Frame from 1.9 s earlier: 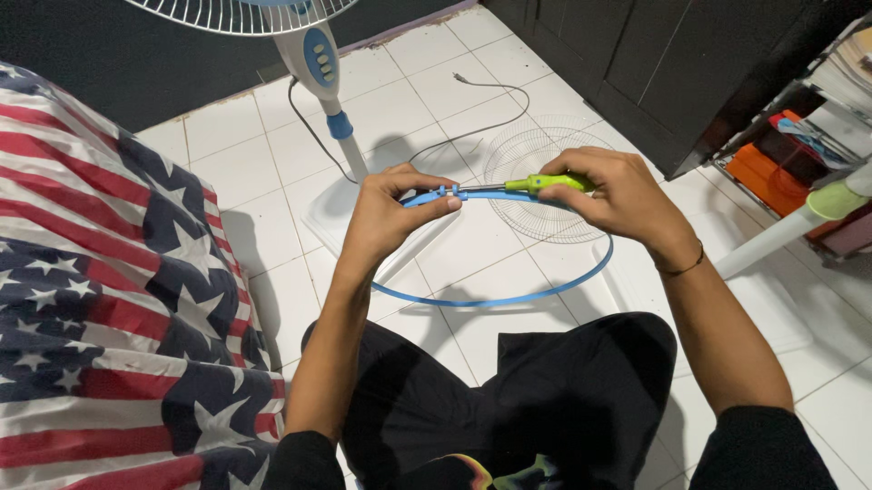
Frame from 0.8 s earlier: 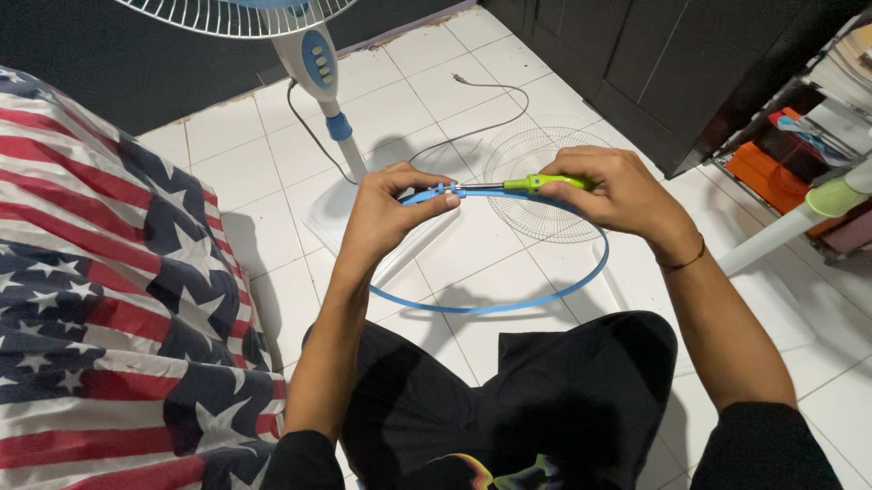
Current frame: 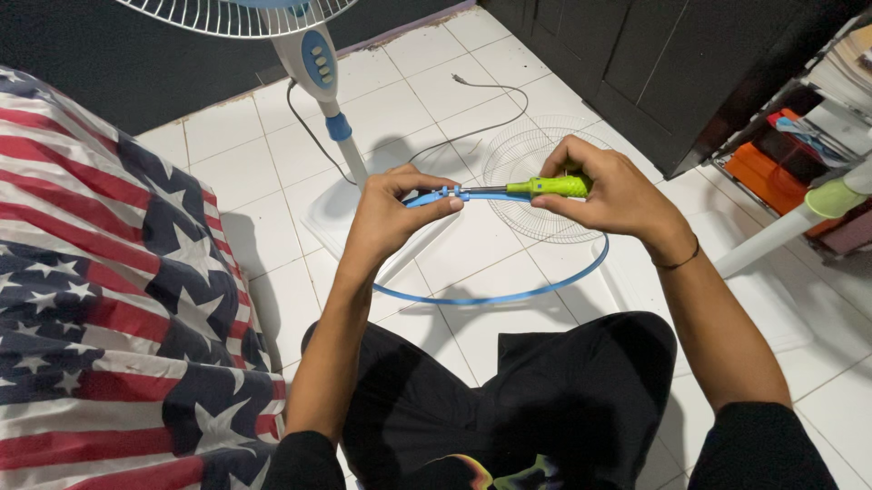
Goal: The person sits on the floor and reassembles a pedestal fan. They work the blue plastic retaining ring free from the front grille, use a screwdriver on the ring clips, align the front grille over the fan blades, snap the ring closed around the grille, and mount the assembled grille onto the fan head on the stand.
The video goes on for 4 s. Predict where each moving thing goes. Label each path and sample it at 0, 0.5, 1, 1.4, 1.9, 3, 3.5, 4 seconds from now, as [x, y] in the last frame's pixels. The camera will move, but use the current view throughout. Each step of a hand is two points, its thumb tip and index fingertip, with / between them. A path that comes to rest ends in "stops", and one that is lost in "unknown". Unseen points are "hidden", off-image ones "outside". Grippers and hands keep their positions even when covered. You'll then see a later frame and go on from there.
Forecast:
blue plastic retaining ring: [485, 246] [483, 251] [463, 250] [446, 229] [447, 220] [433, 207] [437, 213] [433, 222]
green-handled screwdriver: [526, 186] [525, 186] [572, 192] [563, 264] [558, 282] hidden [575, 284] [575, 284]
white wire front grille with blue hub: [557, 184] [557, 184] [557, 184] [557, 184] [557, 184] [556, 168] [568, 155] [560, 147]
left hand: [462, 208]/[453, 191] [463, 204]/[457, 189] [457, 201]/[453, 184] [454, 190]/[448, 173] [449, 174]/[442, 162] [403, 162]/[403, 146] [397, 163]/[400, 154] [403, 178]/[402, 172]
right hand: [534, 206]/[545, 181] [537, 186]/[539, 190] [575, 204]/[580, 207] [562, 273]/[572, 272] [562, 292]/[565, 288] [529, 234]/[525, 232] [559, 175]/[557, 181] [653, 120]/[641, 127]

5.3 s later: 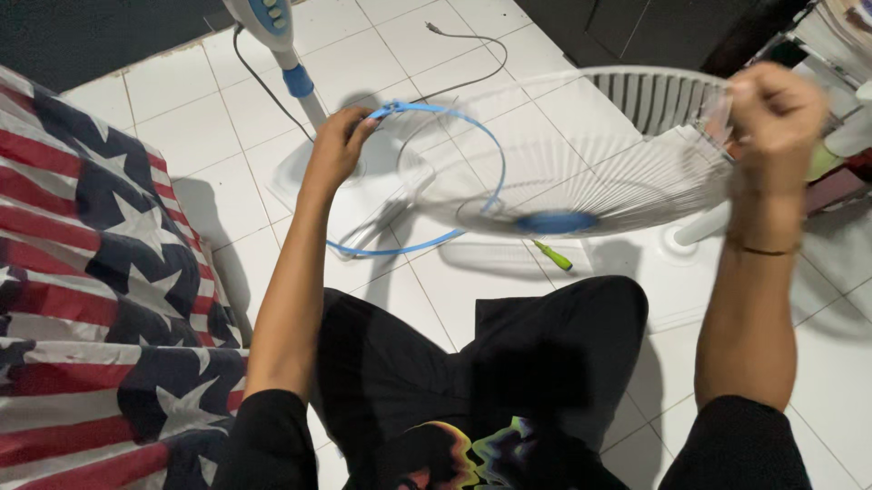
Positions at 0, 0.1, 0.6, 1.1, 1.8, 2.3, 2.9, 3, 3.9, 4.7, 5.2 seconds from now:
blue plastic retaining ring: [406, 180] [417, 183] [425, 185] [432, 189] [432, 194] [431, 193] [430, 193] [430, 192] [433, 181] stops
white wire front grille with blue hub: [565, 170] [539, 197] [461, 265] [452, 259] [443, 255] [440, 254] [428, 223] [430, 220] [430, 197] [435, 195] [439, 194]
left hand: [374, 121]/[373, 118] [389, 127]/[387, 120] [396, 140]/[389, 135] [408, 152]/[398, 149] [410, 156]/[399, 156] [408, 157]/[397, 155] [390, 138]/[401, 156] [384, 131]/[399, 150] [385, 134]/[388, 136] [378, 132]/[383, 128] [368, 128]/[370, 129]
right hand: [726, 87]/[718, 111] [670, 112]/[658, 141] [514, 271]/[550, 281] [492, 292]/[530, 296] [489, 282]/[525, 290] [484, 277]/[523, 287] [451, 183]/[495, 211] [448, 169]/[489, 198] [453, 109]/[470, 110] [481, 124]/[483, 136] [512, 159]/[514, 168]

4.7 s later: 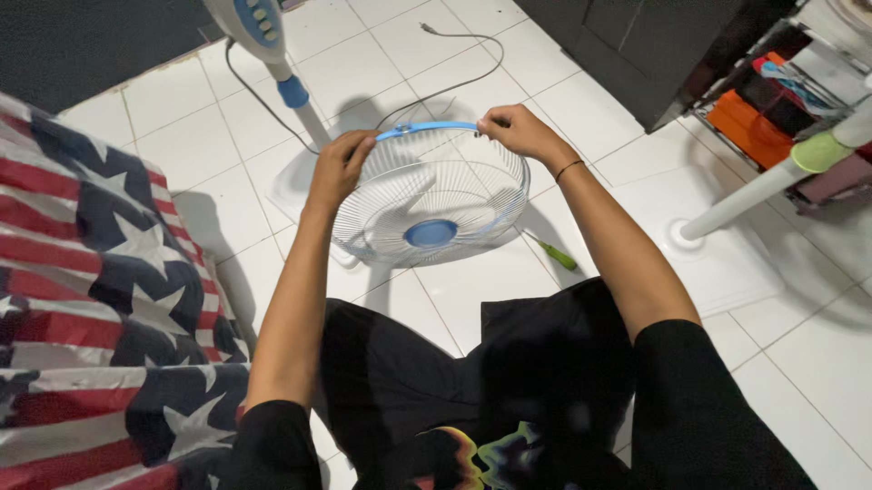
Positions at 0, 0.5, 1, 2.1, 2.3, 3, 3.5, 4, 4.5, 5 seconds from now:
left hand: [373, 138]/[377, 134] [362, 135]/[364, 135] [359, 134]/[361, 140] [362, 133]/[364, 142] [370, 138]/[365, 138] [366, 135]/[367, 141] [363, 140]/[363, 145] [392, 147]/[386, 153] [364, 148]/[365, 166] [341, 166]/[345, 176]
right hand: [477, 126]/[480, 137] [510, 160]/[512, 168] [516, 163]/[520, 177] [527, 170]/[522, 172] [527, 169]/[522, 167] [524, 175]/[518, 160] [497, 153]/[500, 151] [477, 143]/[479, 148] [480, 140]/[479, 150] [494, 114]/[493, 119]

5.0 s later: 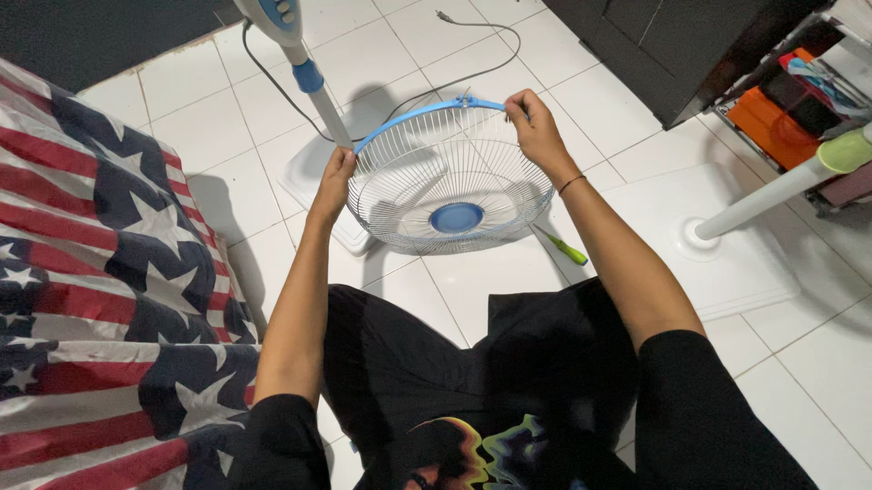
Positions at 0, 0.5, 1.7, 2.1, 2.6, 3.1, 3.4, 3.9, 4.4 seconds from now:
left hand: [352, 152]/[356, 163] [344, 157]/[351, 167] [334, 168]/[335, 187] [341, 159]/[346, 168] [420, 114]/[417, 118] [412, 110]/[407, 112] [424, 115]/[417, 117] [427, 127]/[412, 129] [427, 125]/[411, 129]
right hand: [509, 104]/[508, 109] [513, 101]/[505, 95] [496, 111]/[508, 102] [430, 180]/[447, 135] [416, 173]/[441, 133] [424, 166]/[449, 142] [439, 138]/[453, 126] [443, 140]/[465, 139] [443, 140]/[465, 143]

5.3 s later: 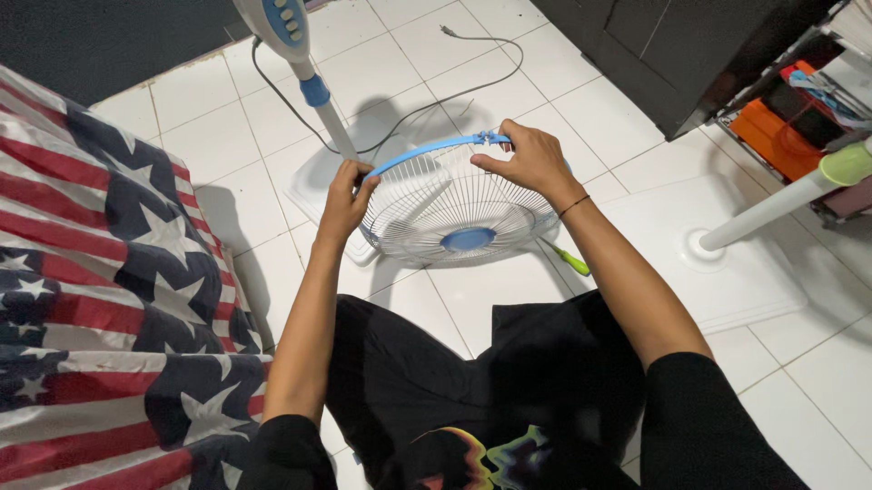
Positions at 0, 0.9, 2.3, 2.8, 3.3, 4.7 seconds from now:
left hand: [378, 176]/[372, 176] [365, 229]/[361, 215] [447, 137]/[441, 138] [445, 135]/[434, 137] [441, 136]/[430, 137] [410, 137]/[407, 140]
right hand: [472, 164]/[504, 153] [483, 152]/[518, 147] [454, 162]/[489, 132] [445, 182]/[457, 159] [440, 180]/[456, 163] [454, 177]/[475, 134]

